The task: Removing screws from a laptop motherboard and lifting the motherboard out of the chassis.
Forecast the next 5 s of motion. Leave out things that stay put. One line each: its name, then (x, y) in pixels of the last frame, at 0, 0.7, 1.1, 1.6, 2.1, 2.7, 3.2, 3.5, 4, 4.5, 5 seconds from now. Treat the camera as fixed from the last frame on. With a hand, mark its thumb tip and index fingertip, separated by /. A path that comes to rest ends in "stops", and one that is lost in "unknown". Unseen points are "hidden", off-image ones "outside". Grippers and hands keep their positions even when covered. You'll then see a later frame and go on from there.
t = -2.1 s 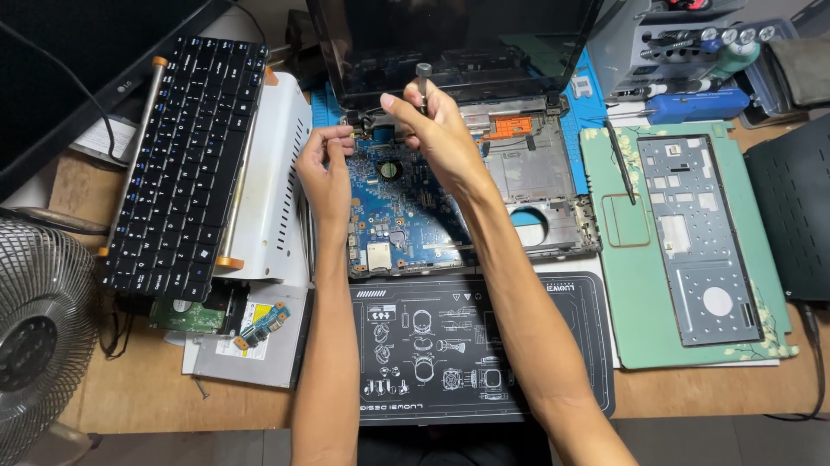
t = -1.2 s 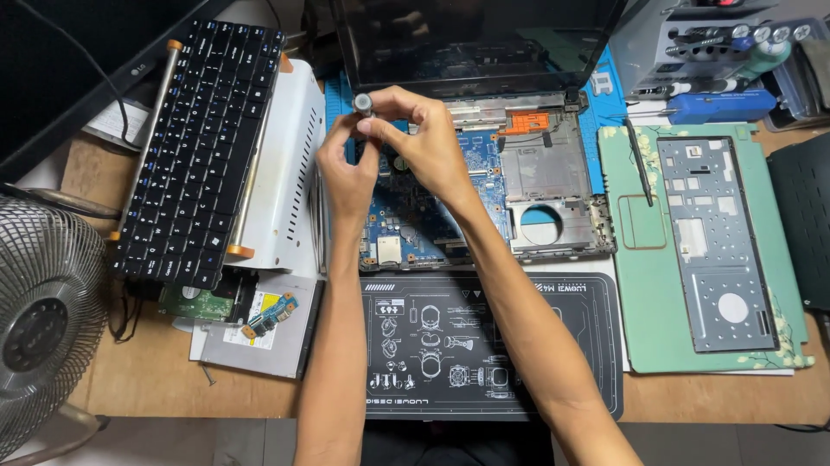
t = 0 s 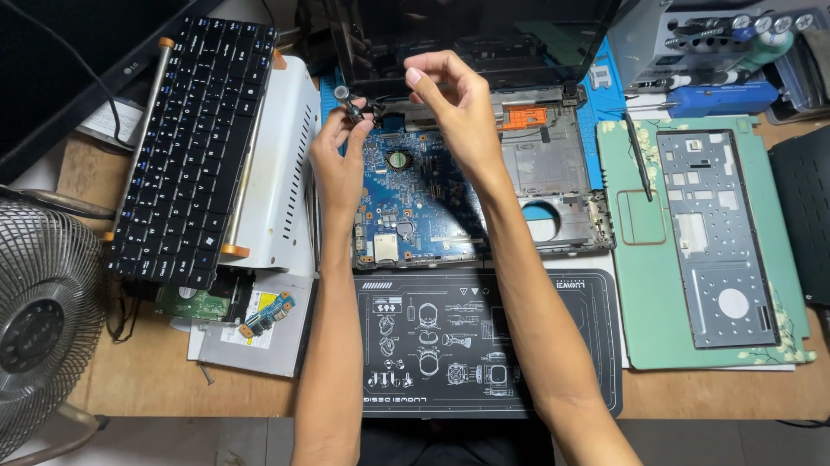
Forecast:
precision screwdriver with silver cap: (351, 106) (362, 105) (360, 115) (367, 106) (371, 108) (370, 108) (368, 111) (372, 106) stops
left hand: (367, 121)/(363, 100) (379, 119)/(368, 119) (372, 122)/(357, 128) (371, 123)/(380, 118) (372, 126)/(381, 114) (372, 123)/(376, 120) (372, 124)/(366, 123) (372, 121)/(378, 115) stops
right hand: (409, 73)/(403, 66) (380, 107)/(379, 90) (357, 124)/(359, 110) (360, 119)/(361, 105) (357, 117)/(364, 105) (357, 117)/(358, 98) stops

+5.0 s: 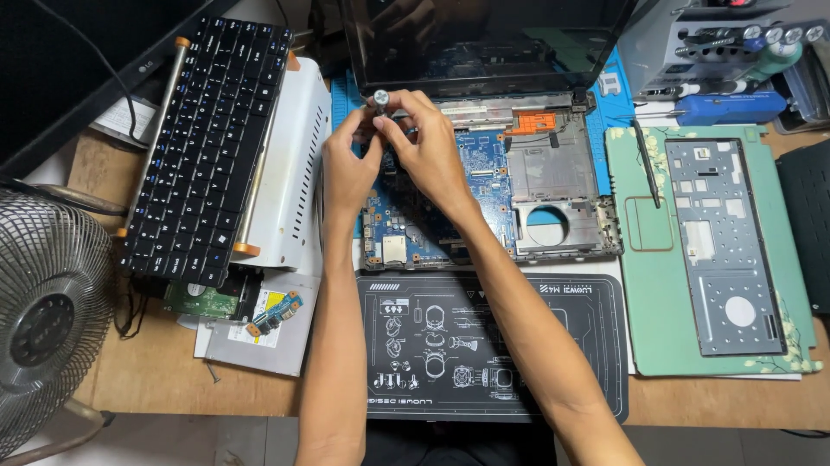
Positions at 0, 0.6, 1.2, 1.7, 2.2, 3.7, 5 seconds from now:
left hand: (381, 125)/(390, 118) (389, 125)/(390, 124) (384, 126)/(390, 117) (384, 124)/(387, 120) (386, 122)/(383, 121) (376, 125)/(367, 122) (353, 144)/(339, 94)
right hand: (376, 119)/(369, 103) (375, 117)/(369, 111) (375, 115)/(370, 105) (374, 115)/(371, 99) (375, 116)/(373, 102) (368, 122)/(364, 95) (406, 127)/(364, 80)

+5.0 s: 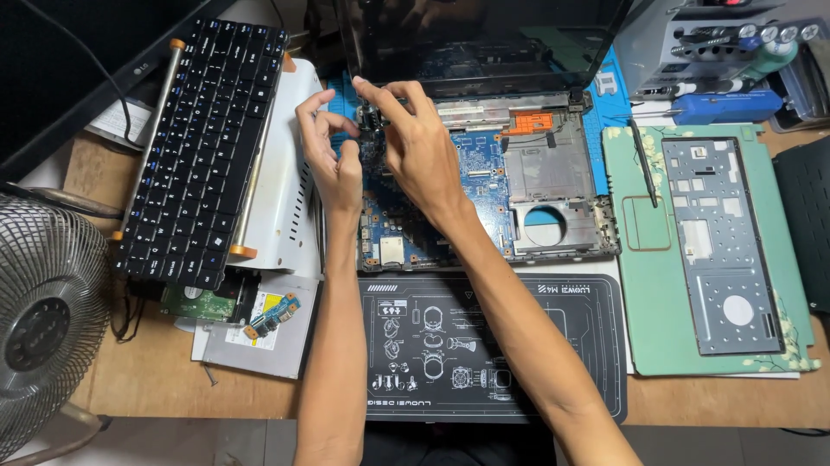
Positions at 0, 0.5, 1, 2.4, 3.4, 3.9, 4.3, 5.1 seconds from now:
left hand: (350, 145)/(335, 96) (360, 148)/(332, 79) (360, 150)/(346, 88) (365, 113)/(362, 97) (368, 116)/(365, 94) stops
right hand: (403, 128)/(360, 81) (410, 129)/(362, 80) (414, 128)/(364, 78) (390, 141)/(384, 127) (391, 123)/(385, 118) (393, 125)/(389, 119) (391, 127)/(389, 115) (394, 129)/(390, 123)

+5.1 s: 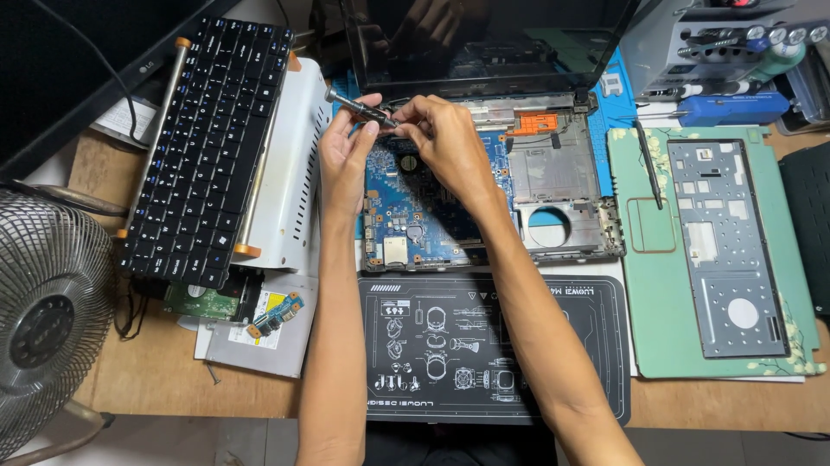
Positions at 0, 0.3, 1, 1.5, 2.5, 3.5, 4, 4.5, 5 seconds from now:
precision screwdriver with silver cap: (364, 110) (362, 110) (360, 119) (355, 119) (363, 123) (381, 111) (493, 73) (546, 167) (524, 177)
left hand: (377, 120)/(376, 96) (373, 119)/(373, 95) (373, 116)/(374, 94) (368, 116)/(371, 95) (377, 122)/(380, 101) (377, 128)/(381, 83) (371, 122)/(379, 105) (364, 167)/(378, 148) (365, 158)/(374, 144)
right hand: (399, 129)/(395, 123) (395, 127)/(396, 125) (398, 127)/(399, 128) (393, 128)/(396, 127) (399, 133)/(403, 129) (379, 125)/(371, 119) (493, 65)/(472, 61) (533, 166)/(552, 173) (516, 181)/(523, 182)

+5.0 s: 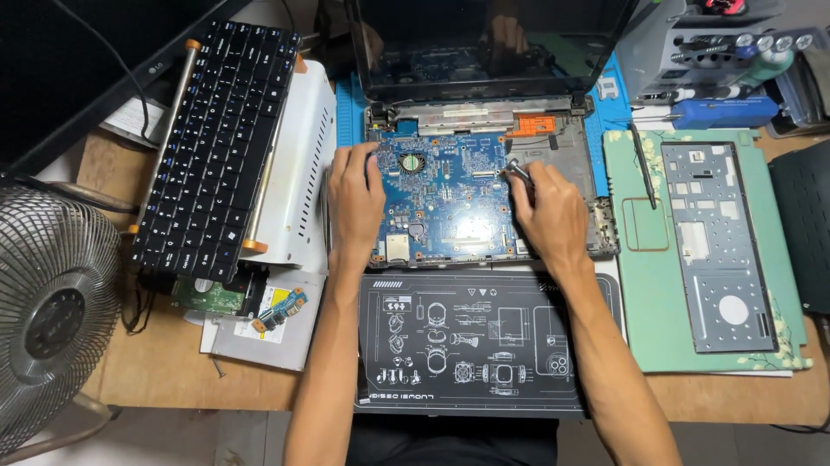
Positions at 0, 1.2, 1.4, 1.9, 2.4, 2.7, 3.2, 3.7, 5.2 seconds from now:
precision screwdriver with silver cap: (521, 177) (524, 177) (524, 178) (517, 181) (522, 180) (543, 174) (522, 173) (530, 169) (563, 193)
blue laptop motherboard: (438, 197) (438, 197) (438, 197) (438, 197) (439, 197) (443, 189) (442, 188) (446, 185) (481, 135)
left hand: (368, 158)/(377, 144) (367, 125)/(368, 128) (366, 122)/(366, 124) (389, 155)/(384, 138) (388, 155)/(379, 137) (390, 155)/(382, 138) (386, 154)/(380, 140) (370, 152)/(375, 138) (442, 211)/(431, 203)
right hand: (514, 181)/(521, 182) (517, 177)/(525, 180) (519, 177)/(525, 180) (513, 182)/(516, 183) (511, 185)/(508, 182) (521, 168)/(515, 165) (501, 184)/(505, 161) (508, 178)/(511, 157) (561, 170)/(561, 153)

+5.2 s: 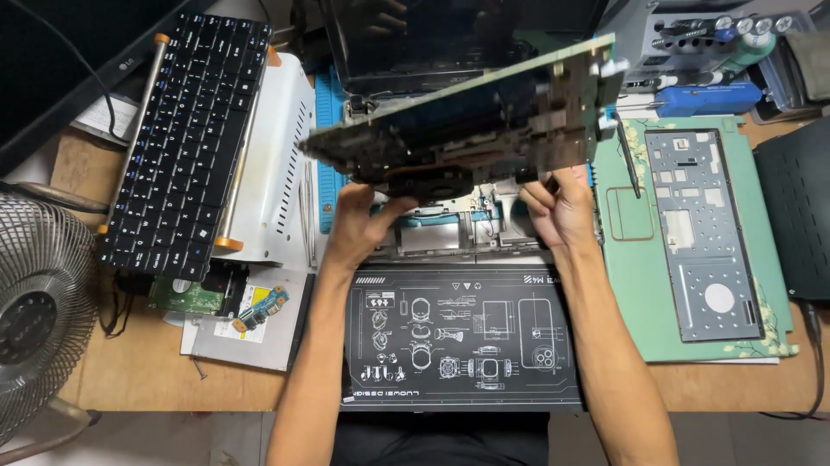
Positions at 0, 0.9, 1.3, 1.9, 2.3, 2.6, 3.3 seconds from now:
precision screwdriver with silver cap: (550, 185) (572, 157) (561, 158) (538, 144) (641, 150) (649, 151) (617, 151)
blue laptop motherboard: (464, 127) (457, 116) (444, 127) (431, 132) (430, 127) (427, 125) (422, 124)
thin black pry tool: (628, 155) (628, 155) (628, 155) (628, 155) (628, 155) (629, 148) (570, 146)
left hand: (426, 205)/(414, 197) (406, 179)/(408, 192) (381, 173)/(389, 185) (377, 167)/(376, 188) (373, 172)/(371, 183) (370, 172)/(374, 180) (370, 169)/(361, 190)
right hand: (547, 162)/(547, 145) (558, 162)/(543, 167) (542, 158)/(532, 168) (543, 143)/(522, 159) (610, 154)/(635, 158) (612, 162)/(638, 158) (583, 159)/(586, 155)

